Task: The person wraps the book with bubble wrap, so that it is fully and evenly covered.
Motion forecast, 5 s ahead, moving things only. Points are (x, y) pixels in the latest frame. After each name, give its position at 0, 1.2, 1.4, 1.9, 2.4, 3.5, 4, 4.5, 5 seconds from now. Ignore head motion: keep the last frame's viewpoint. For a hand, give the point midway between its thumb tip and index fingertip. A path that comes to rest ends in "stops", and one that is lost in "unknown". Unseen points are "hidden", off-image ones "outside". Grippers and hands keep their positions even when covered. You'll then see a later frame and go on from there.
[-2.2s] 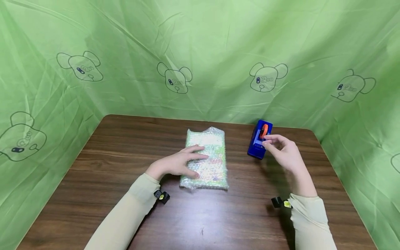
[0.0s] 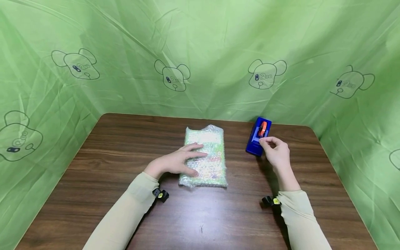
strip of clear tape: (261, 138) (259, 144) (258, 145) (258, 147) (258, 149) (261, 160) (251, 159) (244, 155) (230, 150)
right hand: (261, 141) (259, 148) (258, 151) (258, 152) (260, 152) (262, 161) (252, 160) (244, 157) (230, 153)

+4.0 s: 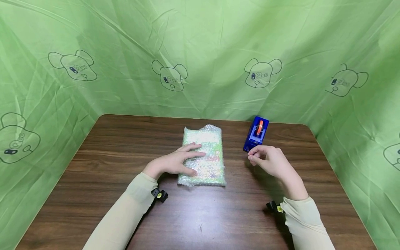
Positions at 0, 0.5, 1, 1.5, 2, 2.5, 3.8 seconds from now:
strip of clear tape: (249, 157) (241, 153) (228, 149) (216, 144) (212, 145) (209, 147) (213, 148)
right hand: (250, 158) (242, 155) (228, 151) (216, 146) (212, 148) (211, 150) (217, 150)

